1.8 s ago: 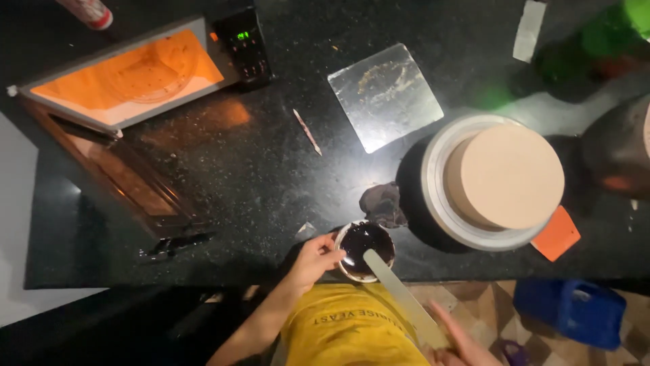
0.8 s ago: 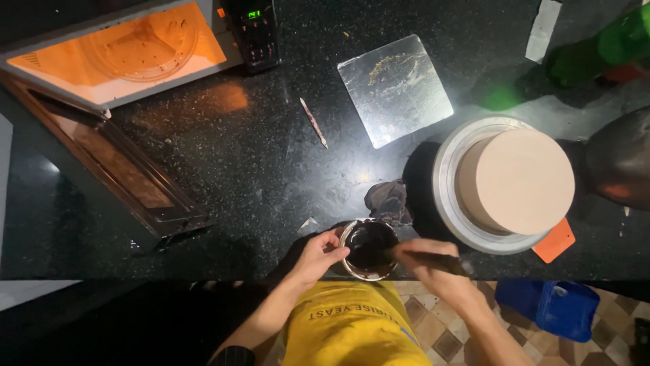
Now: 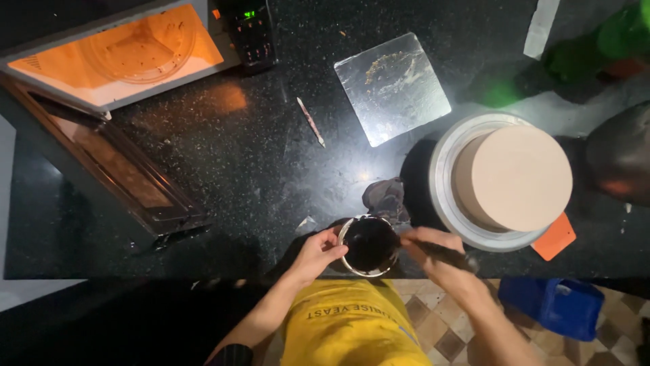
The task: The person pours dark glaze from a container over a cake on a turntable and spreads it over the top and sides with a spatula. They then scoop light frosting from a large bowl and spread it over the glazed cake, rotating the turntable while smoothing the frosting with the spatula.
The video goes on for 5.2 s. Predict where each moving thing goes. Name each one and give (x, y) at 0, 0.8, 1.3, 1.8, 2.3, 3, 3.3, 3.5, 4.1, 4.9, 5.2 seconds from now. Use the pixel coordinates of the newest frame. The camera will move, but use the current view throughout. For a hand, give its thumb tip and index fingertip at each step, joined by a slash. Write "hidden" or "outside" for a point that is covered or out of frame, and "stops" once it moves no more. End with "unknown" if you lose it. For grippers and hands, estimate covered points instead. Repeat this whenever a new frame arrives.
white tub of dark glaze: (369, 246) (367, 245) (363, 243) (365, 244) (367, 246) (388, 209) (523, 147) (565, 144) (616, 145) outside outside
long metal spatula with dark handle: (418, 247) (411, 313) (418, 275) (455, 285) (455, 292) (517, 298) (563, 266) (578, 265) stops
left hand: (345, 250)/(338, 249) (342, 246)/(337, 246) (342, 255)/(342, 255) (344, 257)/(341, 257) (346, 255)/(340, 256) (366, 231)/(360, 221) (495, 165)/(488, 158) (538, 161)/(529, 154) (596, 174)/(573, 159) (642, 164)/(618, 148) outside/(632, 148)
right hand: (396, 251)/(392, 242) (437, 337)/(421, 324) (451, 312)/(427, 290) (486, 312)/(471, 288) (480, 305)/(475, 300) (549, 325)/(534, 302) (567, 308)/(571, 282) (575, 304)/(583, 278) stops

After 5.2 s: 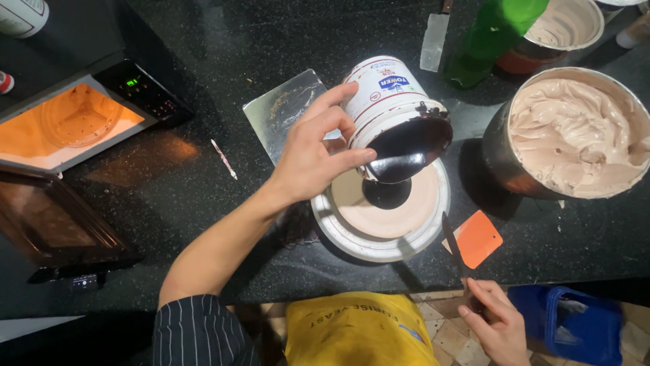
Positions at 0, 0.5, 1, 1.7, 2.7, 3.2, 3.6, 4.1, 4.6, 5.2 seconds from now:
white tub of dark glaze: (397, 120) (402, 119) (400, 123) (254, 177) (245, 190) stops
long metal spatula with dark handle: (461, 268) (467, 266) (465, 264) (476, 270) (423, 220) (416, 226) (414, 228) (412, 229) stops
left hand: (370, 156)/(349, 143) (370, 154)/(349, 142) (362, 131)/(345, 133) (233, 196)/(241, 191) (337, 246)/(345, 251) (342, 249)/(351, 254) (342, 247)/(351, 250) (333, 237)/(341, 238) (336, 240)/(343, 240) (350, 256)/(357, 261)
right hand: (462, 313)/(467, 281) (465, 311)/(472, 279) (464, 307)/(469, 275) (468, 304)/(471, 274) (436, 259)/(437, 233) (431, 262)/(430, 238) stops

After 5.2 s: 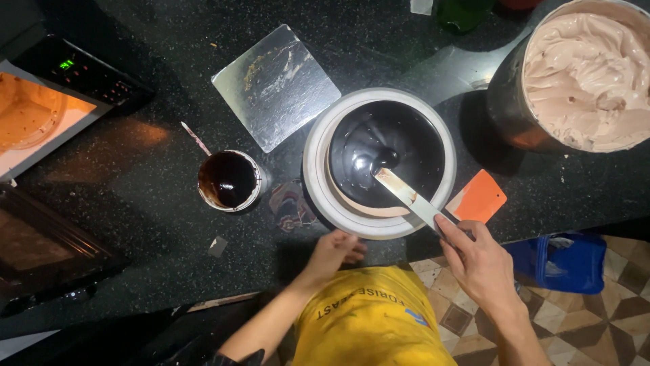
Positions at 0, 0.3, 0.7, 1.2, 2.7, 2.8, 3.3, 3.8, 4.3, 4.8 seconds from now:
left hand: (354, 237)/(361, 240) (345, 227)/(352, 229) (344, 227)/(351, 231) (357, 238)/(364, 241) (341, 223)/(350, 226) (356, 236)/(363, 242) (355, 236)/(362, 239) (342, 223)/(351, 227) (331, 217)/(342, 220) (343, 227)/(351, 229)

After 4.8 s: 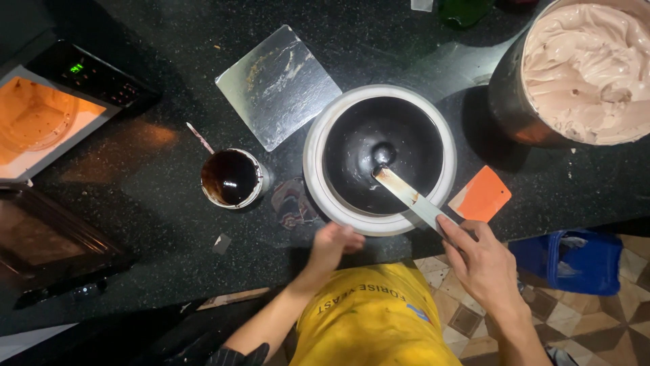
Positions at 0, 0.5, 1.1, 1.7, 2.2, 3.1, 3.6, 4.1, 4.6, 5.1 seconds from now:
long metal spatula with dark handle: (426, 209) (460, 235) (443, 179) (324, 205) (342, 201) (354, 205) (360, 202) (367, 202) stops
round frosted cake: (383, 156) (385, 153) (396, 147) (383, 152) (388, 148) stops
left hand: (344, 223)/(352, 226) (349, 221)/(358, 220) (369, 218)/(372, 217) (346, 216)/(352, 212) (346, 207)/(351, 204) (333, 203)/(337, 199) (342, 212)/(344, 208) (346, 215)/(346, 207) (328, 201)/(332, 195) (335, 210)/(339, 205)
right hand: (446, 245)/(440, 219) (476, 254)/(454, 234) (499, 229)/(462, 191) (317, 241)/(319, 230) (332, 236)/(333, 221) (336, 236)/(342, 225) (344, 233)/(347, 219) (353, 235)/(357, 223) (351, 234)/(358, 227) (349, 237)/(354, 223)

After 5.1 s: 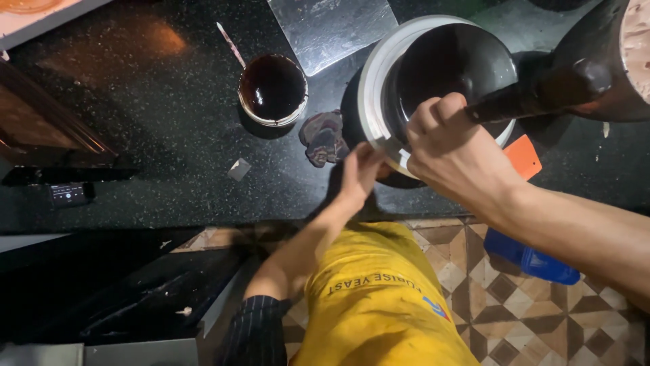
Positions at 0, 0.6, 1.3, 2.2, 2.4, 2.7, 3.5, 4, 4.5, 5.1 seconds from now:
left hand: (375, 147)/(378, 143) (372, 134)/(375, 132) (380, 148)/(379, 137) (364, 133)/(367, 131) (389, 155)/(388, 154) (381, 149)/(380, 150) (379, 154)/(382, 151) (381, 151)/(380, 141) (364, 131)/(370, 132) (382, 153)/(385, 152)

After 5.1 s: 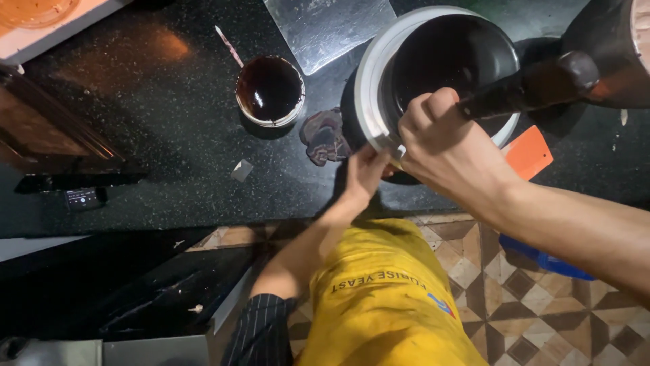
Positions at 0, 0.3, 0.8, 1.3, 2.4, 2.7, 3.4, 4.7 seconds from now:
long metal spatula with dark handle: (463, 108) (466, 108) (467, 110) (503, 206) (506, 235) (375, 194) (315, 146) (429, 237)
dark crumpled cloth: (324, 137) (324, 137) (324, 137) (324, 137) (324, 137) (324, 137) (324, 137) (282, 178)
left hand: (384, 150)/(388, 148) (376, 139)/(378, 142) (389, 153)/(392, 154) (373, 134)/(382, 137) (340, 145)/(351, 146) (320, 199)/(330, 196) (301, 201)/(303, 196) (288, 171)/(268, 170)
right hand: (436, 148)/(438, 128) (434, 145)/(438, 125) (438, 155)/(442, 131) (549, 228)/(544, 218) (519, 249)/(497, 227) (387, 214)/(373, 189) (324, 155)/(317, 152) (454, 260)/(460, 254)

